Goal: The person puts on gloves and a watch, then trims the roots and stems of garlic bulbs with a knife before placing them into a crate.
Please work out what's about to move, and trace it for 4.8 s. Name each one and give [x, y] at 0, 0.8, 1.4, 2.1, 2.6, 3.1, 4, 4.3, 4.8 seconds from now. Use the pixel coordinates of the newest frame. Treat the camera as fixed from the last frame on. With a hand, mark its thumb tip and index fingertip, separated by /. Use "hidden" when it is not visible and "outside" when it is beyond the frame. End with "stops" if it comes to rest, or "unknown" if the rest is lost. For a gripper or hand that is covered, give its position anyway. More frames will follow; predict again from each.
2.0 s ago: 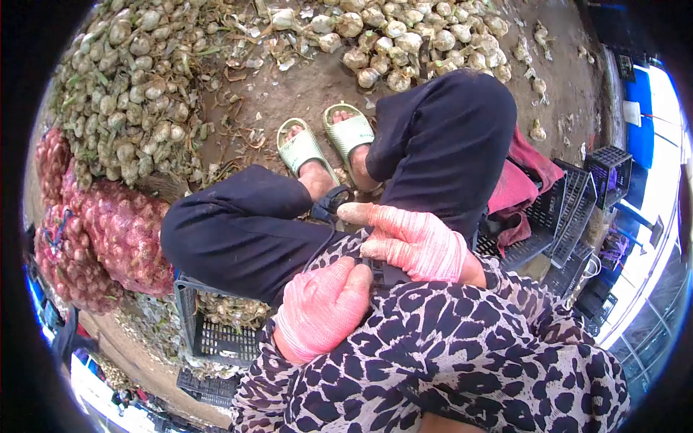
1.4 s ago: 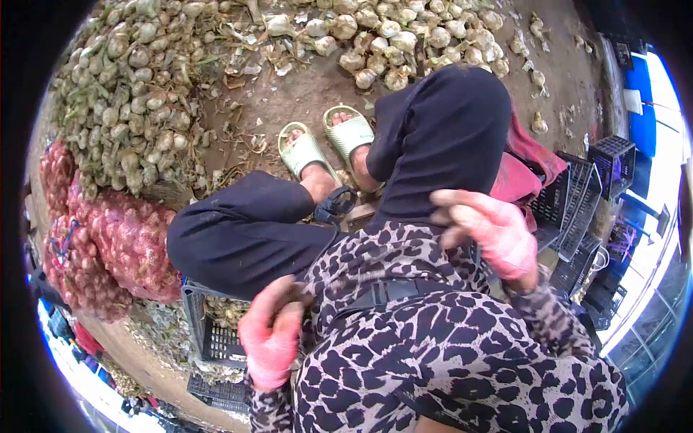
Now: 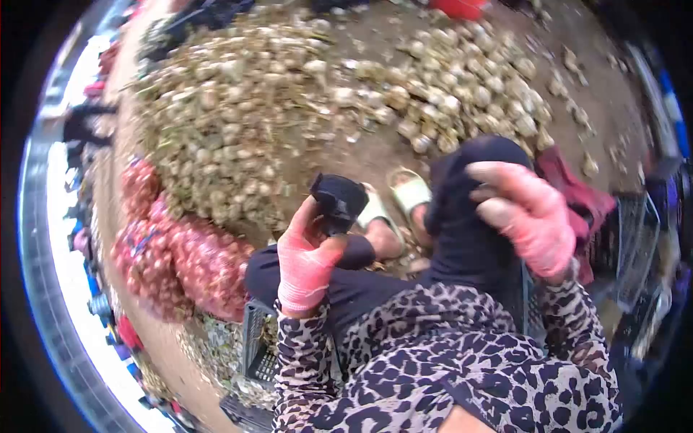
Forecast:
left hand: [343, 237]/[328, 191] [302, 235]/[309, 223] [294, 202]/[302, 186] [235, 175]/[244, 110] [279, 75]/[267, 47] [314, 155]/[327, 146] [372, 243]/[382, 225] [408, 205]/[420, 192] [528, 194]/[528, 174]
right hand: [485, 214]/[479, 174] [282, 219]/[274, 211] [278, 242]/[267, 204] [266, 246]/[223, 185] [237, 241]/[194, 232] [543, 312]/[537, 314] [479, 305]/[473, 307] [545, 301]/[535, 296] [531, 314]/[512, 305]

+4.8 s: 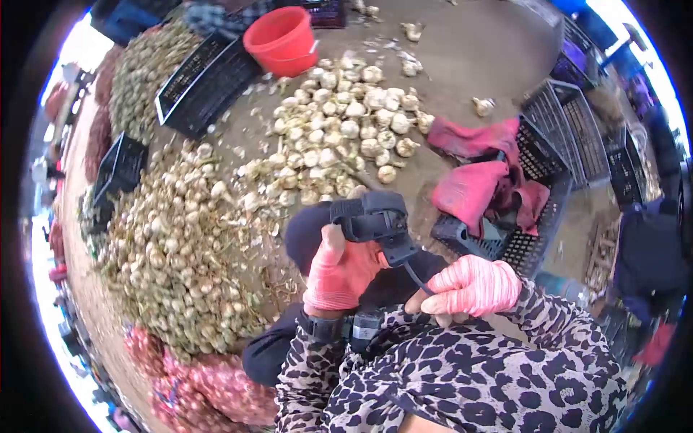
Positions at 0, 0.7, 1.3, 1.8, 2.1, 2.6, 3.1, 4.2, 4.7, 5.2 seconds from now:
left hand: [343, 230]/[365, 197] [370, 306]/[345, 262] [385, 313]/[371, 258] [351, 308]/[343, 272] [380, 321]/[369, 281] [284, 307]/[330, 275] [350, 324]/[329, 306] [400, 349]/[395, 309] [367, 364]/[351, 335] [107, 305]/[106, 284]
right hand: [431, 309]/[417, 307] [363, 286]/[336, 259] [338, 305]/[308, 270] [242, 253]/[230, 185] [192, 148]/[190, 183] [212, 261]/[165, 309] [234, 309]/[206, 293] [216, 273]/[221, 278] [176, 84]/[128, 126] [212, 371]/[190, 345]

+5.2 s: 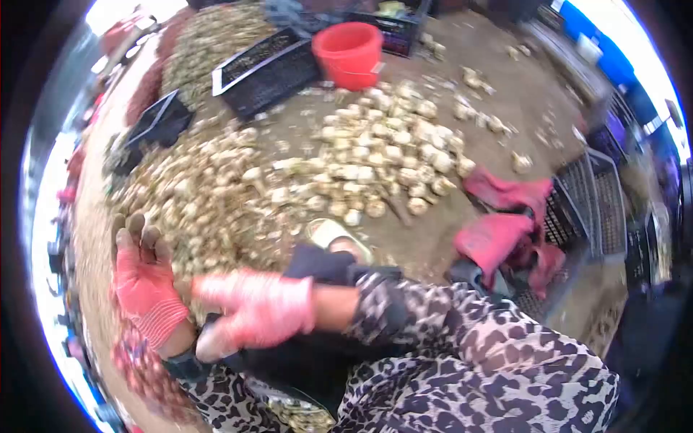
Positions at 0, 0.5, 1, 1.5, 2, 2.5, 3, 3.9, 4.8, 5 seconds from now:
broad knife with wooden handle: hidden [387, 194] [387, 194] [391, 194] [392, 127] [255, 177] [181, 271] [157, 317] [275, 163] [275, 169]
pink cloth: [509, 227] [509, 227] [509, 227] [509, 227] [509, 227] [509, 227] [504, 214] [534, 257] hidden hidden
left hand: [120, 232]/[126, 214] [253, 148]/[254, 130] [204, 158]/[205, 151] [155, 263]/[158, 259] [280, 216]/[284, 213] [257, 234]/[269, 213] [193, 290]/[189, 271] [181, 322]/[179, 318] [253, 209]/[232, 209] [256, 209]/[240, 212]
right hand: [208, 329]/[193, 298] [241, 220]/[243, 220] [318, 174]/[313, 174] [395, 212]/[404, 208] [388, 164]/[392, 169] [398, 184]/[417, 144] [525, 202]/[527, 199] [553, 220]/[552, 211] [282, 177]/[286, 178] [280, 182]/[284, 183]

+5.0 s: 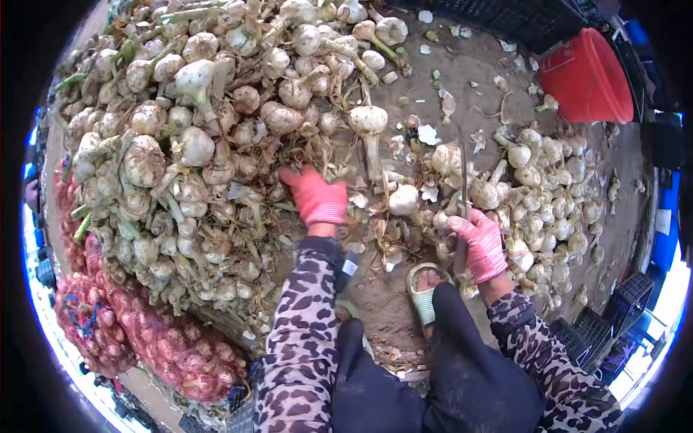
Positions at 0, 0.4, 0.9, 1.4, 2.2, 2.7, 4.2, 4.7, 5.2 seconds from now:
broad knife with wooden handle: [463, 197] [440, 248] [428, 261] [398, 276] [380, 348] [392, 344] [457, 242] [379, 330] [391, 342]
handful of dry garlic scraps: [301, 165] [240, 354] hidden hidden hidden hidden hidden hidden hidden
garlic bulb: hidden hidden hidden [219, 277] [396, 324] [400, 331] hidden hidden hidden
garlic bulb: hidden hidden hidden hidden [294, 296] [294, 296] [266, 281] [401, 336] [425, 334]
left hand: [339, 182]/[303, 166] [252, 366]/[236, 345] [239, 421]/[215, 410] [236, 277]/[205, 276] [413, 351]/[399, 309] [417, 354]/[412, 325] [274, 286]/[276, 270] [406, 342]/[393, 294] [421, 344]/[409, 302]
right hand: [451, 221]/[448, 215] [433, 271]/[430, 261] [422, 290]/[420, 281] [394, 303]/[388, 277] [427, 343]/[427, 330] [426, 322]/[428, 309] [437, 274]/[441, 267] [423, 328]/[421, 308] [425, 321]/[426, 308]

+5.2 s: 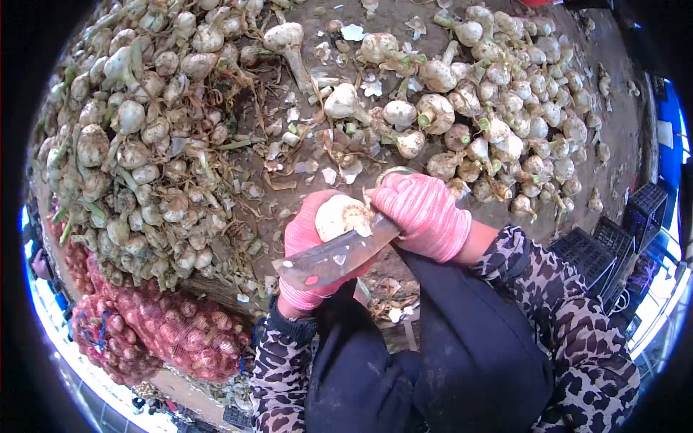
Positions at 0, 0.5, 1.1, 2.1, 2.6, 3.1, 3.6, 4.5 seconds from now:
broad knife with wooden handle: [338, 254] [386, 118] [318, 209] [420, 111] [427, 91] [307, 195] [424, 113] [443, 103]
handful of garlic peels and stalks: [298, 168] [298, 168] [298, 168] [270, 312] hidden hidden hidden hidden
garlic bulb: [342, 219] [337, 220] [286, 218] hidden hidden hidden hidden hidden
large garlic bulb with long stem: [283, 37] [283, 37] [283, 37] [283, 37] [290, 42] [324, 145] [353, 245] [269, 184]
left hand: [376, 252]/[345, 196] [369, 246]/[345, 191] [315, 223]/[313, 201] [295, 316]/[277, 296] [313, 59]/[272, 46] [358, 196]/[318, 126] [392, 293]/[371, 227] [300, 201]/[279, 174]
right hand: [380, 222]/[374, 202] [378, 158]/[367, 167] [361, 204]/[343, 182] [397, 161]/[401, 151] [396, 139]/[400, 132] [377, 180]/[362, 151] [414, 156]/[417, 149] [423, 140]/[428, 132]

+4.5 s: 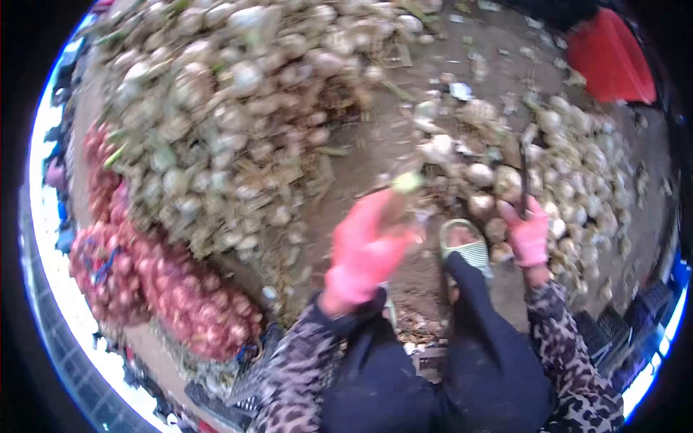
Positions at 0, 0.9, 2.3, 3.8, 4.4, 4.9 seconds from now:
broad knife with wooden handle: [523, 182] [486, 187] [494, 183] [399, 268] [410, 286] [411, 283]
garlic bulb: hidden hidden [298, 185] [404, 250] [425, 260] [422, 257]
left hand: [408, 227]/[395, 199] [267, 212]/[264, 194] [292, 192]/[276, 188] [408, 287]/[398, 231] [437, 288]/[426, 240] [435, 279]/[426, 236]
right hand: [500, 206]/[505, 201] [458, 222]/[460, 215] [463, 221]/[464, 212] [444, 275]/[443, 258] [457, 278]/[451, 253] [459, 276]/[460, 259]

